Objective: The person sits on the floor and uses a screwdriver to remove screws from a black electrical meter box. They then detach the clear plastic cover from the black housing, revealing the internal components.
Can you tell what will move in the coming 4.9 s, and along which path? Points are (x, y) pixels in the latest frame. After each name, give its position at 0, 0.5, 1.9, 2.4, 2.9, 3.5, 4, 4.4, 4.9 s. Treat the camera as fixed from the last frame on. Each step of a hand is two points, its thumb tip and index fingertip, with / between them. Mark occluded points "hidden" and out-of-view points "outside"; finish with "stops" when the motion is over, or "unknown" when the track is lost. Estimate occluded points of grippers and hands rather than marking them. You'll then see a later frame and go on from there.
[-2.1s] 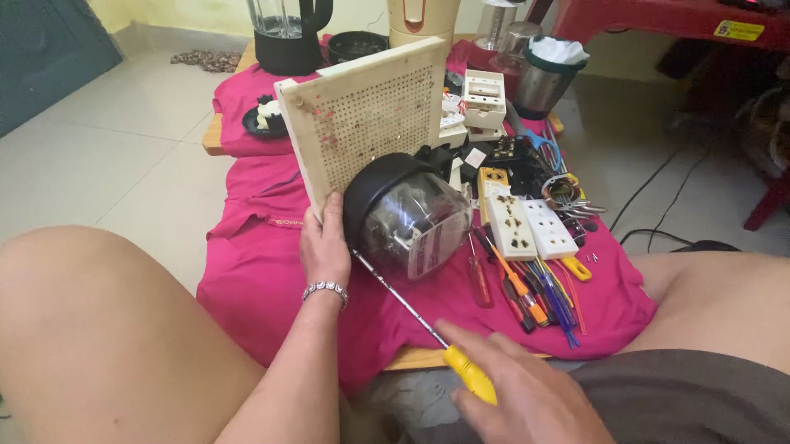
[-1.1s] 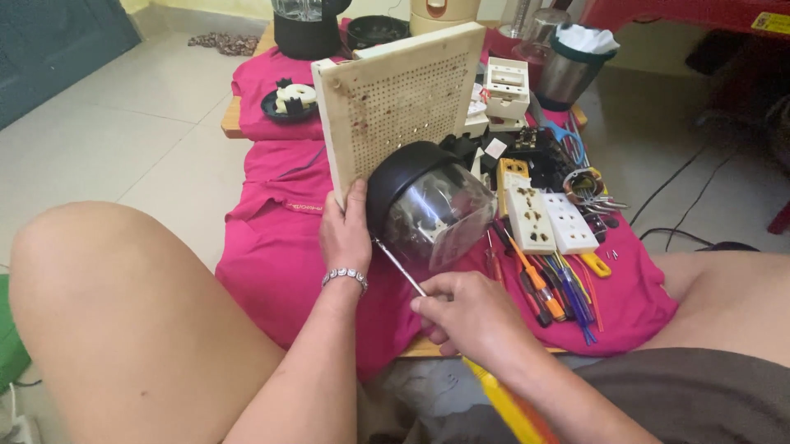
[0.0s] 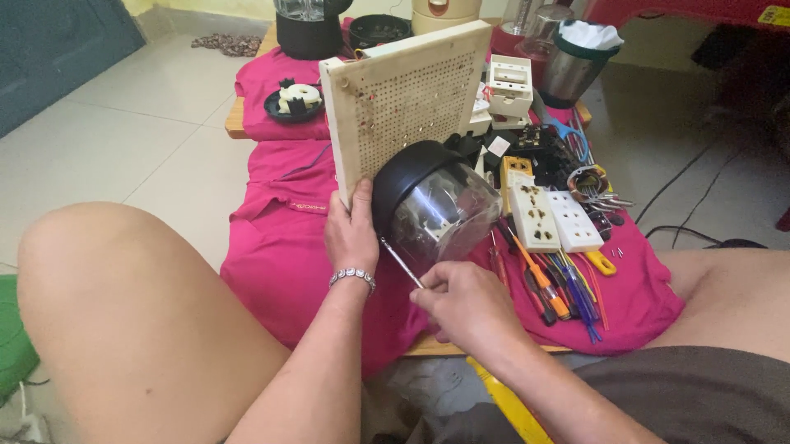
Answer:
large yellow and red screwdriver: (460, 343) (470, 352) (492, 357) (495, 355) (489, 352) (495, 353) (499, 342) (506, 342) (483, 352)
left hand: (365, 181)/(362, 206) (367, 183)/(363, 206) (378, 188)/(369, 214) stops
right hand: (419, 300)/(419, 299) (419, 285)/(410, 294) (440, 286)/(421, 304) (456, 302)/(442, 336) (449, 317)/(453, 337) (452, 297)/(430, 328) (454, 300)/(444, 315) (472, 301)/(459, 337) (452, 325)/(458, 346)

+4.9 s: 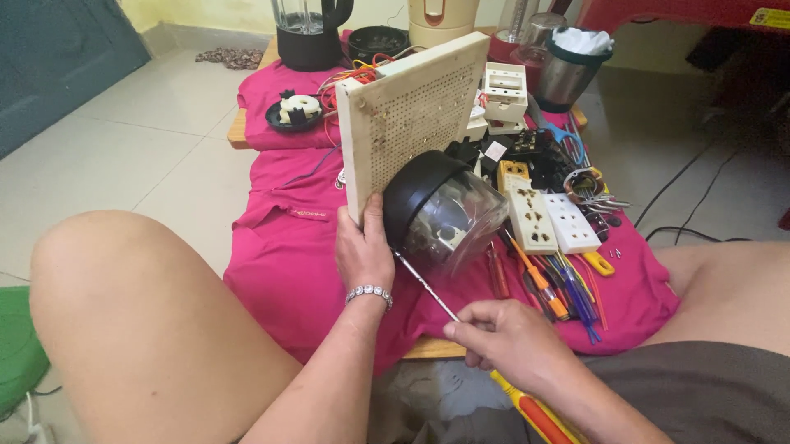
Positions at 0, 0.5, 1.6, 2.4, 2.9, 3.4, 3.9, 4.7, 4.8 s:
black electric meter with clear cover on cream perforated board: (421, 163) (421, 164) (420, 162) (410, 163) (408, 159) (405, 159) (404, 163) (352, 172) (352, 175)
large yellow and red screwdriver: (484, 358) (496, 342) (485, 367) (479, 368) (515, 337) (553, 310) (520, 289) (462, 318) (460, 319)
left hand: (376, 199)/(369, 223) (376, 198)/(370, 222) (375, 199)/(369, 223) (366, 204)/(366, 223) (364, 201)/(366, 220) (366, 195)/(362, 203) (363, 200)/(358, 204) (278, 161)/(286, 174) (273, 170)/(282, 179)
right hand: (452, 331)/(459, 352) (467, 318)/(453, 312) (458, 317)/(435, 325) (445, 328)/(426, 317) (464, 312)/(456, 291) (531, 254)/(517, 243) (492, 215)/(498, 226) (419, 256)/(432, 246) (417, 257)/(430, 249)

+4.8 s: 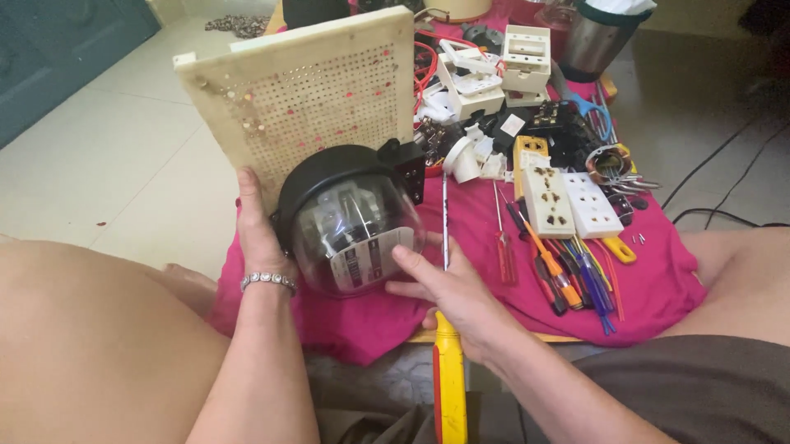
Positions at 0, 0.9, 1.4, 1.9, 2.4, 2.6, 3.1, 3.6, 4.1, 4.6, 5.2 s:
black electric meter with clear cover on cream perforated board: (331, 159) (349, 147) (345, 148) (347, 151) (349, 149) stops
large yellow and red screwdriver: (446, 312) (461, 289) (477, 292) (472, 281) (489, 299) (482, 294) (492, 311) (465, 289) (463, 286) (466, 277) (483, 304)
left hand: (241, 155)/(262, 163) (279, 155)/(282, 176) (325, 167)/(262, 162) (325, 166)/(268, 161) (327, 164)/(269, 158) (327, 163)/(271, 156) (319, 171)/(272, 156) (321, 172)/(248, 157) (339, 176)/(367, 168) (411, 210)/(405, 159) (408, 214)/(405, 152)
right hand: (399, 248)/(418, 237) (415, 232)/(429, 223) (432, 245)/(445, 242) (465, 243)/(474, 214) (469, 298)/(470, 250) (473, 270)/(472, 238) (479, 310)/(465, 261) (459, 284)/(454, 248) (455, 280)/(450, 246) (463, 270)/(452, 238) (485, 314)/(470, 289)

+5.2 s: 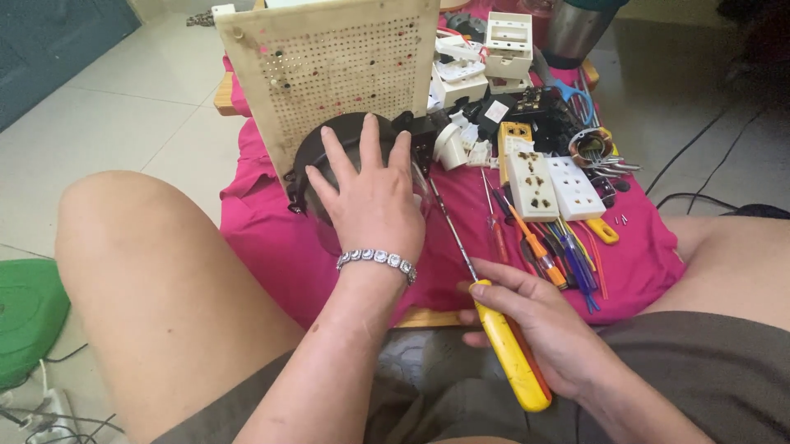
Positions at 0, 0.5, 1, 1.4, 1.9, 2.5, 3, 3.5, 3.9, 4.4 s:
large yellow and red screwdriver: (479, 284) (476, 276) (477, 269) (478, 270) (484, 267) (493, 265) (510, 290) (487, 216) (473, 220) (473, 220)
left hand: (403, 195)/(400, 133) (401, 190)/(400, 133) (405, 194)/(401, 131) (412, 163)/(400, 133) (406, 161)/(402, 128) (409, 166)/(400, 141) (409, 164)/(401, 143) (401, 174)/(409, 136) stops
right hand: (480, 292)/(466, 269) (479, 281)/(465, 263) (489, 271)/(467, 255) (492, 268)/(467, 253) (492, 261)/(471, 240) (485, 271)/(481, 240) (502, 270)/(500, 266) (473, 220)/(490, 202) (542, 209)/(534, 202) (499, 233)/(509, 229)

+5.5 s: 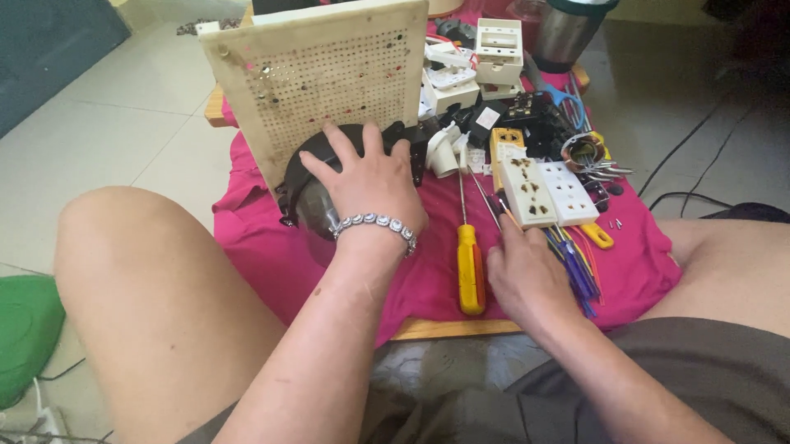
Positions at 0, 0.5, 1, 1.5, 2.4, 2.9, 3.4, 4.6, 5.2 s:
blue-handled screwdriver: (564, 252) (564, 252) (565, 247) (575, 205) (491, 264) (483, 280) (488, 270) (481, 274) (477, 267)
small red-handled screwdriver: (499, 227) (486, 242) stops
right hand: (494, 249)/(508, 219) (552, 261)/(549, 260) (561, 260)/(580, 255) (584, 222)/(581, 225) (501, 279)/(488, 261) (478, 288)/(473, 264) (489, 278)/(476, 258) (486, 280)/(470, 260) (485, 267)/(466, 255)

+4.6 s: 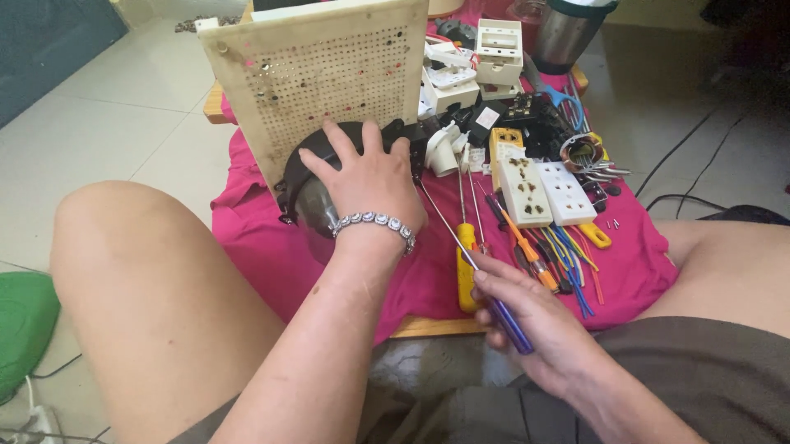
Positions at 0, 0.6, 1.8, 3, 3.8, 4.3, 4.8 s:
blue-handled screwdriver: (478, 271) (472, 264) (483, 256) stops
right hand: (482, 278)/(466, 258) (481, 265)/(462, 253) (492, 252)/(467, 240) (490, 261)/(465, 248) (484, 263)/(466, 258) (485, 267)/(463, 254) (487, 262)/(466, 247)

